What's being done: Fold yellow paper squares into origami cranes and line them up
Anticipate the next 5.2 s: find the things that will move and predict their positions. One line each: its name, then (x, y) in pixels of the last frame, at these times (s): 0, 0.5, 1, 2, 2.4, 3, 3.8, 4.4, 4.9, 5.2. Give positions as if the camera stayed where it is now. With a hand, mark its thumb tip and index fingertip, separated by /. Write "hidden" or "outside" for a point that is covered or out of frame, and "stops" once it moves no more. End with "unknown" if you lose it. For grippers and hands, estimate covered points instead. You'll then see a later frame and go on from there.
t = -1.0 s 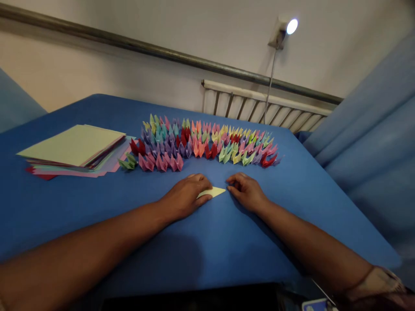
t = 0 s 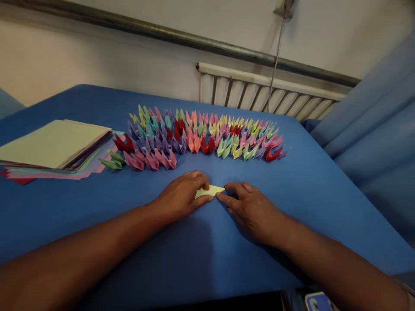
left hand: (212, 198)/(209, 192) (209, 191)/(204, 196) (208, 191)/(205, 196) (210, 191)/(209, 191) (209, 191)/(206, 195) (208, 194)/(207, 197) (207, 192)/(202, 195) (206, 191)/(203, 195) (203, 191)/(202, 191) (197, 190)/(196, 187)
right hand: (230, 207)/(216, 196) (230, 207)/(216, 194) (229, 207)/(215, 194) (227, 205)/(215, 190) (228, 207)/(221, 192) (217, 212)/(221, 187) (223, 211)/(215, 195) (223, 211)/(221, 191) (209, 222)/(216, 186) (222, 200)/(226, 183)

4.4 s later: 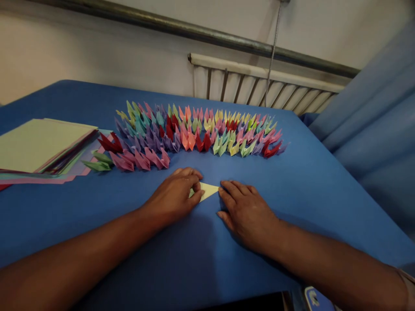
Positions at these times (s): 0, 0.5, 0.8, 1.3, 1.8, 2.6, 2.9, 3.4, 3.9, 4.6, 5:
left hand: (202, 191)/(199, 196) (199, 192)/(198, 192) (192, 191)/(192, 188) (198, 202)/(198, 191) (204, 189)/(201, 183) (192, 187)/(197, 185) (199, 200)/(204, 192) (199, 196)/(201, 198) (196, 194)/(195, 195) (204, 187)/(206, 180) (202, 184)/(202, 183)
right hand: (220, 212)/(218, 190) (205, 224)/(212, 186) (219, 200)/(223, 182) (207, 191)/(213, 194) (213, 180)/(221, 182) (220, 187)/(215, 183) (206, 204)/(204, 196) (209, 198)/(209, 199) (214, 194)/(209, 194) (216, 203)/(206, 198) (214, 204)/(204, 196)

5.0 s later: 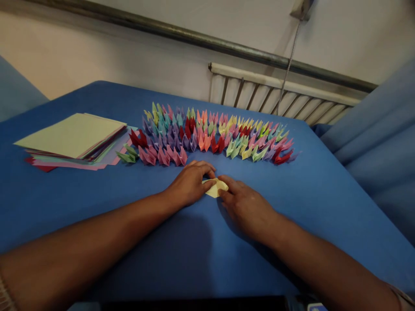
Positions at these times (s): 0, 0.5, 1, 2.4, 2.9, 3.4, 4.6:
folded yellow origami paper: (215, 187) (214, 188) (216, 188) (215, 188) (217, 175) (213, 181) (216, 180)
left hand: (214, 182)/(214, 181) (213, 184)/(214, 186) (214, 192)/(216, 193) (214, 184)/(214, 181) (213, 175)/(212, 175) (208, 188)/(211, 187) (206, 184)/(211, 187)
right hand: (225, 201)/(215, 194) (224, 204)/(219, 198) (221, 198)/(218, 194) (218, 187)/(223, 183) (220, 175)/(219, 177) (218, 189)/(217, 188) (223, 197)/(214, 187)

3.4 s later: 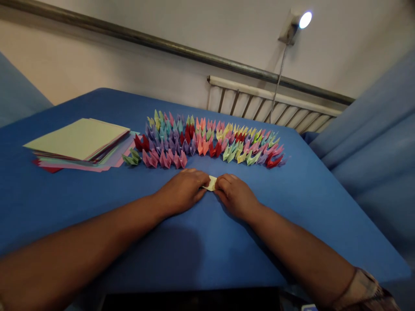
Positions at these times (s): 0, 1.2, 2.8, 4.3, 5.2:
folded yellow origami paper: (211, 183) (214, 182) (212, 184) (213, 184) (212, 167)
left hand: (207, 190)/(209, 188) (205, 186)/(210, 189) (211, 187)/(212, 190) (209, 181)/(209, 182) (210, 172)/(205, 174)
right hand: (215, 190)/(215, 190) (220, 198)/(212, 189) (213, 188)/(213, 188) (215, 182)/(214, 178) (206, 172)/(211, 168)

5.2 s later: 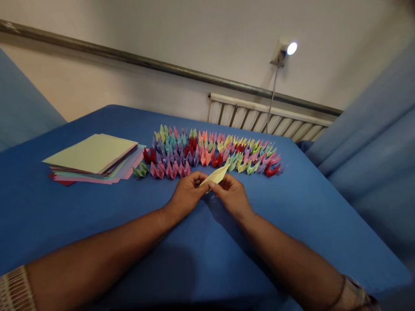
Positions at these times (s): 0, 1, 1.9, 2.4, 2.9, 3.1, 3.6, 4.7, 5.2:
folded yellow origami paper: (216, 176) (212, 180) (212, 190) (214, 190) (213, 200) (213, 202) (211, 204) (218, 187) (217, 185)
left hand: (215, 181)/(210, 183) (217, 185)/(211, 185) (216, 186)/(207, 192) (214, 183)/(210, 188) (212, 179)/(208, 185) (209, 175)/(206, 181) (210, 175)/(206, 180) (220, 197)/(214, 192) (223, 197)/(216, 196)
right hand: (211, 182)/(215, 178) (217, 185)/(216, 185) (215, 185)/(218, 193) (214, 186)/(218, 195) (210, 196)/(216, 204) (211, 199)/(216, 206) (208, 201)/(217, 209) (220, 180)/(223, 187) (222, 180)/(223, 187)

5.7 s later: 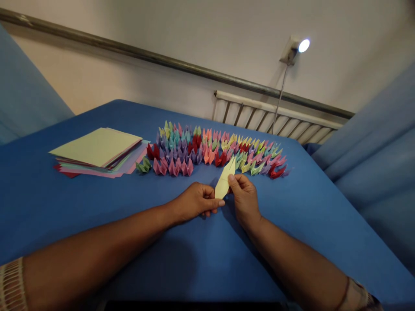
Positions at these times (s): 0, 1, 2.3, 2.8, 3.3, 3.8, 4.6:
folded yellow origami paper: (224, 181) (222, 187) (219, 185) (216, 187) (217, 189) (215, 193) (216, 188)
left hand: (228, 204)/(216, 209) (221, 188)/(215, 188) (217, 188)/(218, 182) (217, 182)/(213, 184) (217, 184)/(212, 175) (217, 179)/(210, 187) (218, 181)/(209, 182)
right hand: (230, 175)/(229, 185) (225, 182)/(230, 181) (224, 184)/(221, 182) (220, 184)/(223, 185) (219, 183)/(226, 176) (216, 188)/(223, 178) (219, 183)/(223, 189)

